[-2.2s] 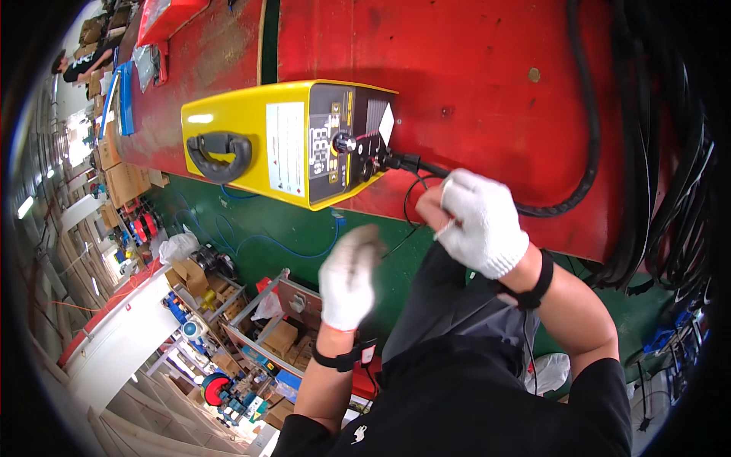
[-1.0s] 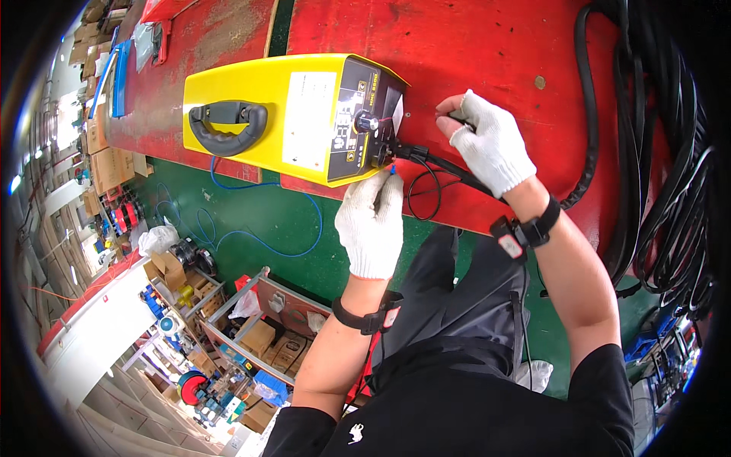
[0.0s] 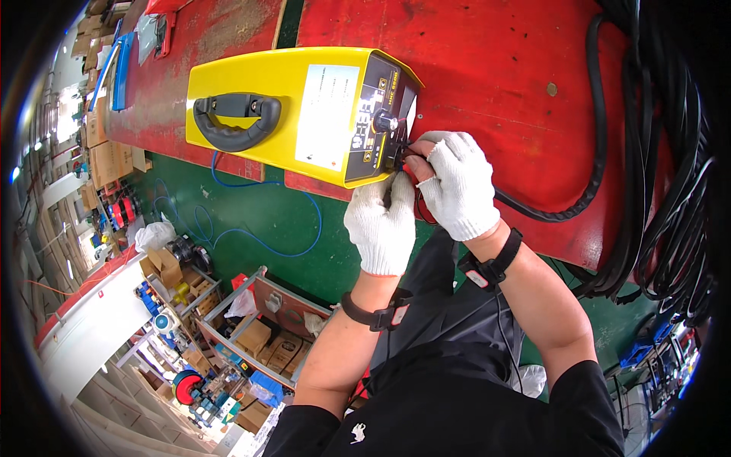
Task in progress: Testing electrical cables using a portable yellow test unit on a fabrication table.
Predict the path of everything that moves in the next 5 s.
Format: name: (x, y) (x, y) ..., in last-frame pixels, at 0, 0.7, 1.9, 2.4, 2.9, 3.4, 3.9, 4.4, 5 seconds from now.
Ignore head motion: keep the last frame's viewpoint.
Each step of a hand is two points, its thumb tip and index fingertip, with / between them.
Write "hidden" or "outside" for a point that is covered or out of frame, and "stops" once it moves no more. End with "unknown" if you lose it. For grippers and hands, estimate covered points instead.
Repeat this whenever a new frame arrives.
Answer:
thin black wire with ring terminal: (418, 207) (417, 202) hidden hidden (412, 188) stops
left hand: (402, 176)/(396, 173) (403, 175)/(397, 174) (399, 176)/(394, 172) (394, 169)/(384, 160) (377, 206)/(361, 194) (387, 296)/(374, 288) (412, 310)/(404, 299) (371, 313)/(363, 306) (413, 300)/(406, 287)
right hand: (414, 161)/(420, 151) (415, 162)/(423, 147) (414, 172)/(423, 159) (458, 210)/(472, 193) (543, 336)/(541, 334) (522, 341)/(522, 335) (504, 360)/(505, 358) (497, 367)/(500, 361) (512, 357)/(512, 352)

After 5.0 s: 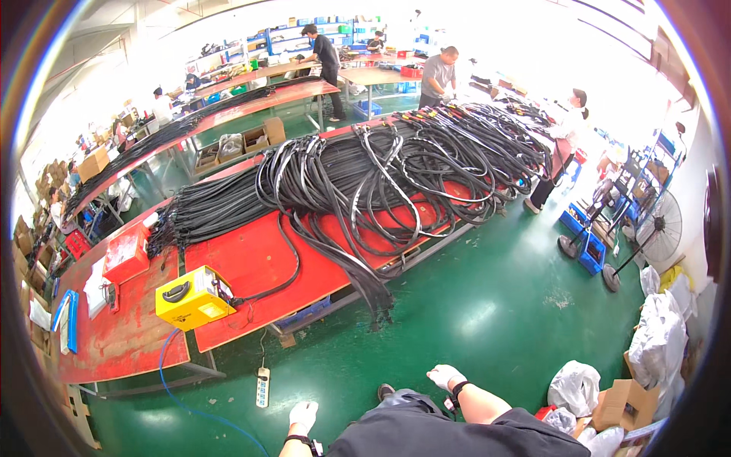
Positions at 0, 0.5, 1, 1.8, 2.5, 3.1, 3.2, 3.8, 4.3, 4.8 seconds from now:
left hand: (316, 405)/(312, 408) (316, 422)/(310, 426) (324, 419)/(319, 423) (322, 427)/(317, 432) stops
right hand: (427, 375)/(433, 377) (443, 391)/(447, 394) (438, 390)/(443, 392) (431, 392)/(437, 394) stops

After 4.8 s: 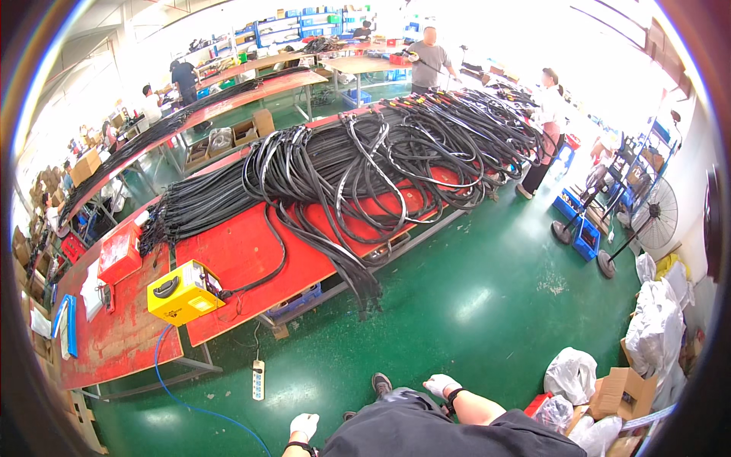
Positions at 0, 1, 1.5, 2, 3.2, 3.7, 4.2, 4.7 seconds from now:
left hand: (318, 416)/(314, 420) (331, 394)/(328, 398) (308, 369)/(305, 374) (327, 308)/(323, 311) (340, 284)/(337, 292) (336, 291)/(332, 301) (336, 294)/(331, 306) (335, 297)/(329, 300)
right hand: (423, 386)/(429, 389) (461, 381)/(460, 381) (412, 332)/(416, 334) (424, 332)/(429, 338) (492, 207)/(495, 206) (484, 235)/(486, 237) (478, 263)/(479, 268) (477, 264)/(478, 268)

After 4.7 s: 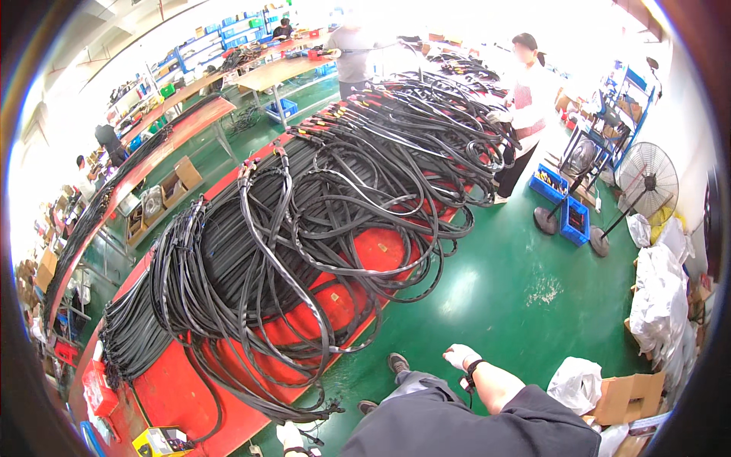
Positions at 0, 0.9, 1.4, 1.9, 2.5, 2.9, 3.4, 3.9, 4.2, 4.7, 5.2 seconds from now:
small bunch of black sleeved cables: (249, 392) (249, 392) (249, 392) (249, 392) (249, 392) (249, 392) (239, 394) (234, 392) (226, 398) stops
black sleeved cable with plug: hidden hidden hidden hidden hidden hidden (238, 358) (216, 355) (224, 355) (251, 371) (274, 382)
left hand: (288, 418)/(284, 417) (289, 420)/(285, 421) (293, 421)/(289, 422) (294, 420)/(290, 423) (280, 422)/(276, 425) (243, 374)/(233, 376) (212, 355)/(219, 360) (215, 340)/(222, 347) (193, 359)/(203, 364) (215, 363)/(215, 369) (231, 367)/(232, 370)
right hand: (444, 356)/(447, 354) (442, 353)/(445, 351) (445, 353)/(449, 350) (445, 353)/(449, 351) (427, 348)/(427, 347) (373, 369)/(376, 366) (264, 413)/(264, 396) (256, 422)/(264, 417) (268, 419)/(280, 418) (299, 422)/(311, 416) (329, 410)/(336, 407)

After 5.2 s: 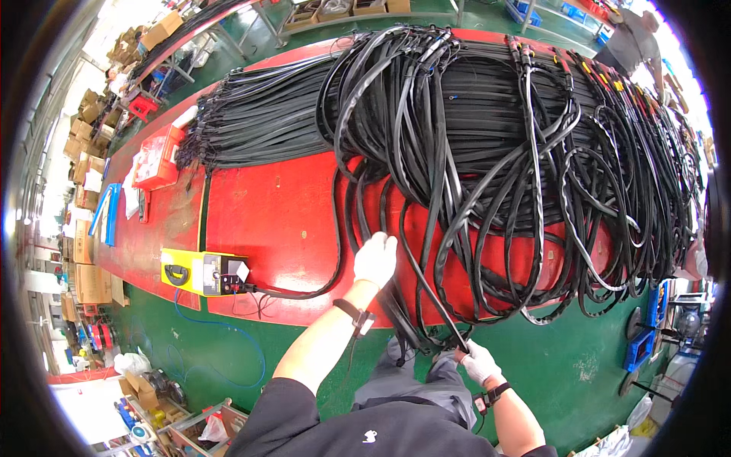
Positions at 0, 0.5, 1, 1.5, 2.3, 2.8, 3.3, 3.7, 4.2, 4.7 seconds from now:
small bunch of black sleeved cables: (391, 299) (368, 246) stops
black sleeved cable with plug: (425, 286) (425, 281) (416, 276) (399, 238) (399, 238) (399, 238) (399, 238) (399, 238) hidden hidden
large looped bundle of black cables: (394, 114) (394, 114) (394, 114) (404, 118) (412, 101) (396, 105) (388, 102) (391, 100) (403, 112) (395, 107)
black sleeved cable with connector: hidden hidden hidden hidden hidden hidden hidden hidden (355, 74) (309, 137)
left hand: (393, 240)/(385, 241) (368, 229)/(370, 222) (392, 167)/(390, 162) (382, 135)/(382, 119) (372, 142)/(363, 127) (367, 153)/(363, 143) (366, 175)/(360, 177) (343, 117)/(345, 118) (360, 55)/(359, 62) (252, 108)/(264, 116)
right hand: (455, 354)/(459, 351) (460, 348)/(463, 345) (453, 343)/(460, 341) (472, 224)/(474, 223) (471, 178)/(474, 178) (455, 178)/(449, 169) (456, 181)/(458, 182) (458, 181)/(459, 182) (450, 183)/(450, 181) (449, 180)/(446, 176)

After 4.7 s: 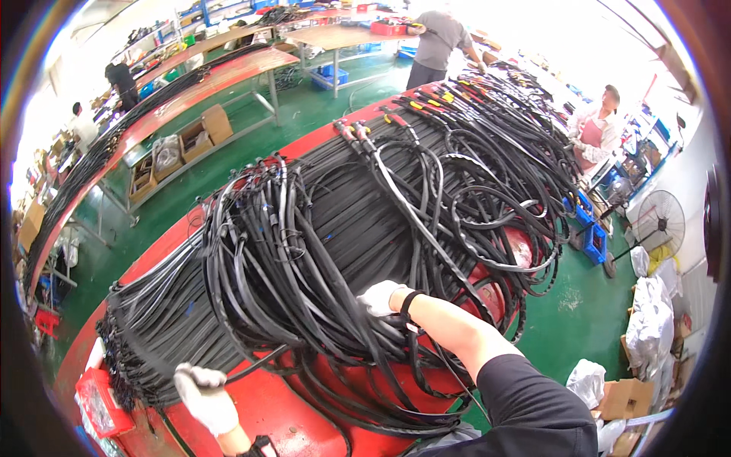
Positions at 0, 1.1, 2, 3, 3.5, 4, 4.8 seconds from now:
black sleeved cable with connector: (246, 371) (240, 368) (243, 374) (252, 375) (247, 375) (235, 384) (228, 403)
left hand: (176, 373)/(191, 373) (165, 365)/(184, 366) (173, 365)/(185, 362) (189, 355)/(204, 362) (189, 353)/(198, 354) (184, 379)/(181, 369) (171, 405)/(176, 405)
right hand: (370, 309)/(364, 304) (384, 301)/(395, 292) (393, 306)/(398, 298) (389, 324)/(395, 314) (393, 329)/(398, 316) (382, 315)/(388, 310) (376, 299)/(379, 295)

